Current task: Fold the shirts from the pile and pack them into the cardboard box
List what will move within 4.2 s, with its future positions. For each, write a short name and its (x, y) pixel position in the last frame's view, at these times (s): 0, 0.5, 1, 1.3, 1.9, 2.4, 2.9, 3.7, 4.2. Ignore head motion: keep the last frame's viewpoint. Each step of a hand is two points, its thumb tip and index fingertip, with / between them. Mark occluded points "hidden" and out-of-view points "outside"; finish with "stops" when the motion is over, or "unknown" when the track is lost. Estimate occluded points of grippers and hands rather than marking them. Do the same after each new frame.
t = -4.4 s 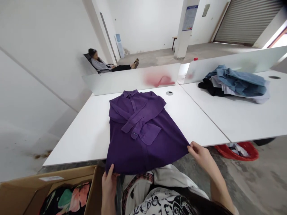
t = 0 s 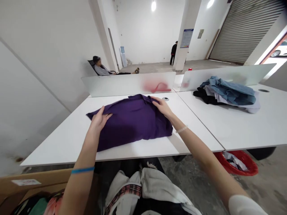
purple button-up shirt: (132, 121) (131, 122) (131, 123) (133, 122) (132, 124) (135, 127) (136, 128) (141, 137) (152, 143)
left hand: (104, 106)/(111, 107) (116, 117)/(112, 114) (137, 123)/(136, 116) (129, 122)/(129, 118) (125, 128)/(123, 124) (131, 144)/(131, 136) (147, 141)/(145, 132) (155, 166)/(152, 151) (150, 142)/(147, 132)
right hand: (151, 101)/(149, 97) (148, 113)/(148, 109) (127, 118)/(127, 114) (138, 120)/(138, 115) (153, 115)/(154, 111) (161, 120)/(161, 115) (164, 126)/(165, 120) (183, 141)/(181, 138) (198, 154)/(196, 151)

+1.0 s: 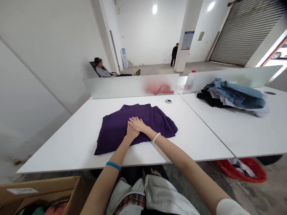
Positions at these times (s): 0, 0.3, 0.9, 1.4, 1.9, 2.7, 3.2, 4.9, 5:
purple button-up shirt: (134, 127) (135, 126) (135, 128) (138, 132) (139, 132) (145, 142) (156, 149) (137, 146) (136, 146)
left hand: (139, 127)/(138, 119) (132, 126)/(132, 122) (128, 133)/(126, 128) (134, 150)/(133, 141) (151, 147)/(149, 137) (160, 175)/(157, 158) (154, 148)/(151, 137) (116, 144)/(119, 139) unknown
right hand: (130, 122)/(129, 118) (141, 124)/(141, 118) (156, 118)/(157, 114) (165, 124)/(165, 119) (168, 130)/(169, 124) (190, 148)/(188, 144) (206, 162)/(203, 159) (119, 174)/(118, 158) (118, 172)/(118, 155)

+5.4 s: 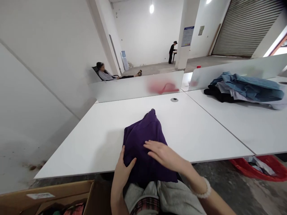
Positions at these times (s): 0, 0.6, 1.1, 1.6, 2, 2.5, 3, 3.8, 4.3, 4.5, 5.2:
purple button-up shirt: (146, 150) (146, 151) (145, 152) (147, 152) (147, 152) (149, 154) (134, 158) outside outside outside outside
left hand: (134, 155)/(124, 146) (127, 151)/(130, 145) (122, 153)/(120, 146) (142, 132)/(133, 126) (140, 130)/(128, 126) (137, 133)/(134, 126) (114, 141)/(111, 136) unknown
right hand: (148, 153)/(142, 146) (146, 159)/(140, 150) (146, 146)/(142, 140) (150, 139)/(146, 136) (156, 131)/(156, 122) (147, 123)/(149, 117) (125, 127)/(126, 120) outside outside outside (185, 132)/(181, 132)

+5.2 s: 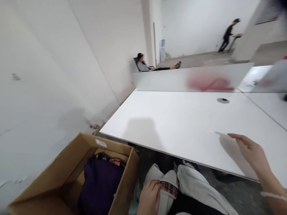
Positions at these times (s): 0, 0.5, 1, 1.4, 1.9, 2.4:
left hand: (157, 189)/(164, 185) (191, 154)/(196, 156) (216, 146)/(226, 145) (218, 147)/(228, 142) (217, 146)/(225, 142) (217, 146)/(226, 143)
right hand: (235, 139)/(227, 136) outside outside outside outside outside

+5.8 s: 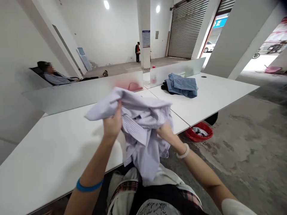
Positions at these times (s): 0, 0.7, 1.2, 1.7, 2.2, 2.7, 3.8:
lavender striped shirt: (139, 125) (143, 124) (142, 126) (105, 114) (117, 129) (121, 132) (111, 135)
left hand: (117, 100)/(114, 97) (111, 129)/(108, 124) (131, 116)/(130, 112) unknown
right hand: (151, 124)/(148, 123) (149, 148)/(144, 136) (179, 149)/(169, 143) (156, 88)/(149, 87) (139, 114)/(134, 112) (131, 114)/(126, 116) (108, 114)/(115, 114)

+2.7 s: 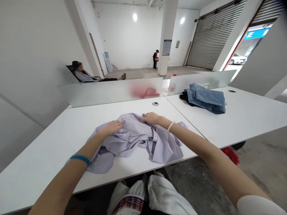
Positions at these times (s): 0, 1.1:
lavender striped shirt: (135, 137) (133, 145)
left hand: (116, 128)/(122, 129) (127, 120)/(122, 122)
right hand: (146, 120)/(141, 120) (134, 120)/(138, 120)

